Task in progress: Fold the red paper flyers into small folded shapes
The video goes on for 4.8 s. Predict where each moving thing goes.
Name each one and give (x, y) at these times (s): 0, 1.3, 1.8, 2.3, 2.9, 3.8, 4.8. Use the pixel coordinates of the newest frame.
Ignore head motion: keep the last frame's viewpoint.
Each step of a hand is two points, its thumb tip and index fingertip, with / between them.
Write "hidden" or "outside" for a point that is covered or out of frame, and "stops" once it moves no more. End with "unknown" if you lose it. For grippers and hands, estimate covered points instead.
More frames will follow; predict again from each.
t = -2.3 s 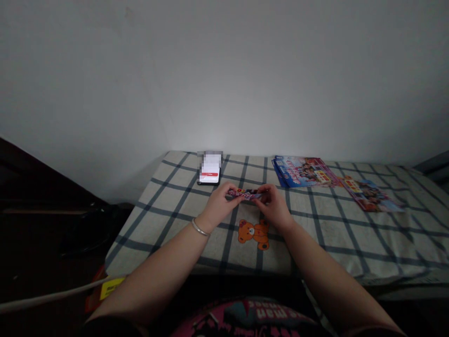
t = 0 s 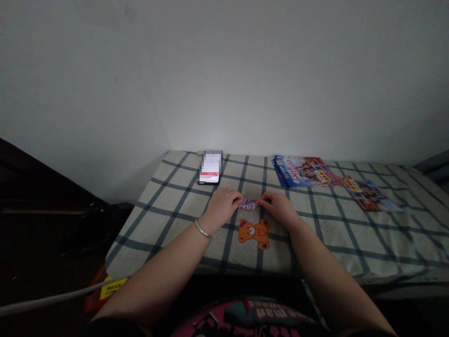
small folded paper boat: (248, 204) (248, 203) (247, 201) (248, 200) (249, 195) (249, 193) (246, 160)
left hand: (242, 200)/(242, 203) (243, 201)/(243, 203) (243, 202)/(243, 203) (237, 198)/(240, 198) (238, 200)/(242, 195) (236, 198)/(243, 189) (234, 195)/(241, 191)
right hand: (257, 201)/(262, 207) (253, 204)/(252, 202) (254, 202)/(253, 203) (260, 199)/(260, 200) (258, 199)/(254, 191) (258, 199)/(255, 192) (253, 161)/(251, 160)

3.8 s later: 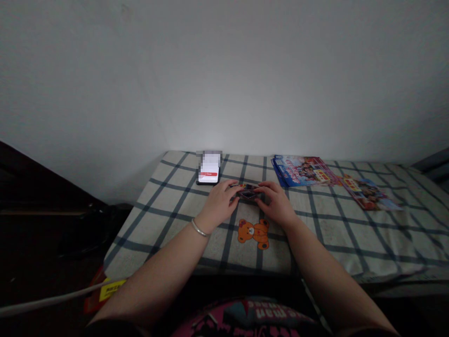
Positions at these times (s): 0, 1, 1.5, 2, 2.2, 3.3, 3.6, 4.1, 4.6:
small folded paper boat: (248, 193) (245, 159) (242, 157) (242, 154) (238, 160) (236, 186) (236, 186) (237, 185) (241, 161)
left hand: (236, 198)/(243, 189) (233, 195)/(241, 191) (233, 195)/(240, 192) (233, 196)/(239, 194) (232, 195)/(239, 190) (234, 195)/(236, 195) (233, 195)/(235, 195) (230, 192)/(235, 190) (232, 191)/(237, 191)
right hand: (258, 199)/(254, 192) (252, 161)/(250, 160) (250, 159)/(248, 156) (248, 158)/(247, 158) (245, 165)/(244, 164) (241, 186)/(240, 187) (241, 188)/(240, 189) (245, 192)/(245, 193) (246, 167)/(245, 167)

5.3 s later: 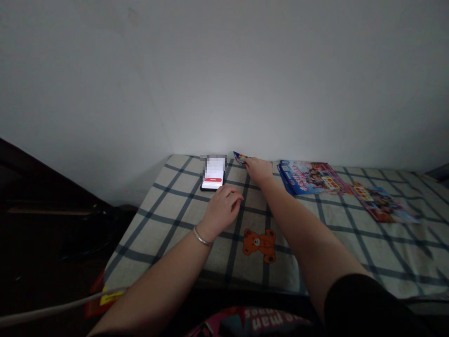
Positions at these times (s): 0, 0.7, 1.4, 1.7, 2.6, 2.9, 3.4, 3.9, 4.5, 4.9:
colorful flyer with red back: (313, 177) (313, 177) (313, 177) (315, 177) (315, 178) (294, 187) (266, 191) (259, 187) (262, 191) (254, 198)
left hand: (237, 201)/(243, 201) (238, 202)/(244, 202) (239, 206)/(244, 204) (239, 207)/(244, 203) (239, 207)/(244, 203) (239, 206)/(246, 197) (246, 212)/(247, 212) (245, 210)/(245, 209) (244, 211)/(244, 210) (245, 212)/(244, 214)
right hand: (246, 163)/(245, 162) (273, 179)/(274, 173) (297, 192)/(301, 186) (299, 191)/(298, 191) (299, 188)/(301, 191) (276, 202)/(275, 202) (259, 213)/(257, 214) (266, 211)/(262, 211) (278, 212)/(273, 213) (269, 214)/(267, 212)

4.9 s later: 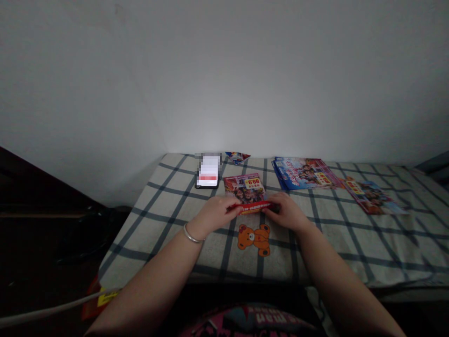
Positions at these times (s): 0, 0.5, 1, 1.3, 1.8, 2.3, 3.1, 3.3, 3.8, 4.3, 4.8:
colorful flyer with red back: (247, 194) (248, 202) (249, 202) stops
left hand: (240, 208)/(239, 211) (237, 204)/(241, 196) (239, 207)/(244, 202) (239, 208)/(242, 198) (238, 206)/(239, 193) (237, 206)/(242, 194) (241, 213)/(245, 197) (240, 212)/(244, 197) (235, 204)/(239, 186) (233, 198)/(236, 188) (231, 194)/(237, 189)
right hand: (264, 210)/(262, 208) (262, 205)/(261, 206) (262, 202)/(259, 199) (263, 203)/(261, 202) (259, 198)/(259, 197) (258, 198)/(255, 185) (259, 202)/(258, 187) (261, 201)/(259, 186) (264, 196)/(265, 189) (264, 195)/(268, 191) (264, 197)/(263, 190)

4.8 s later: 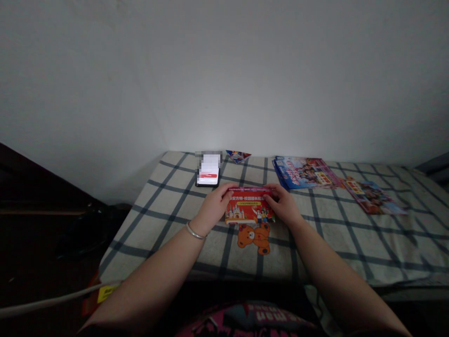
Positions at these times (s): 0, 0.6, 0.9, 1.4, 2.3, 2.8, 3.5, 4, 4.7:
left hand: (231, 192)/(238, 187) (234, 195)/(239, 190) (233, 193)/(238, 189) (232, 193)/(237, 190) (230, 192)/(232, 188) (229, 193)/(232, 192) (231, 193)/(232, 194) (231, 195)/(231, 194) (232, 198)/(234, 198)

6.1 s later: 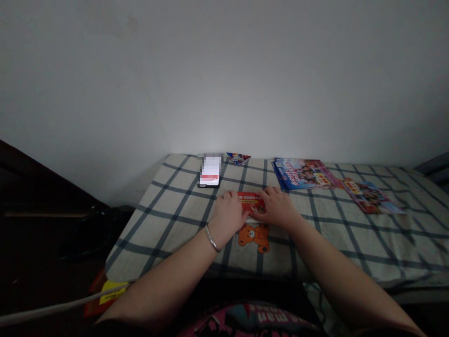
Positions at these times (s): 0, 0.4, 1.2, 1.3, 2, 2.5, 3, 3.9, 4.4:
colorful flyer with red back: (250, 206) (251, 206) (250, 207) (250, 207) (250, 207) (249, 207) (250, 207) (247, 192) (246, 191)
left hand: (248, 211)/(238, 200) (249, 214)/(237, 199) (246, 216)/(238, 195) (244, 217)/(238, 195) (237, 220)/(237, 195) (230, 219)/(235, 201) (237, 220)/(242, 209) (245, 210)/(247, 197) (243, 205)/(242, 205)
right hand: (251, 213)/(258, 197) (250, 216)/(258, 196) (254, 219)/(257, 195) (255, 220)/(258, 195) (262, 220)/(265, 198) (267, 221)/(269, 200) (262, 221)/(257, 214) (253, 211)/(244, 202) (251, 206)/(250, 205)

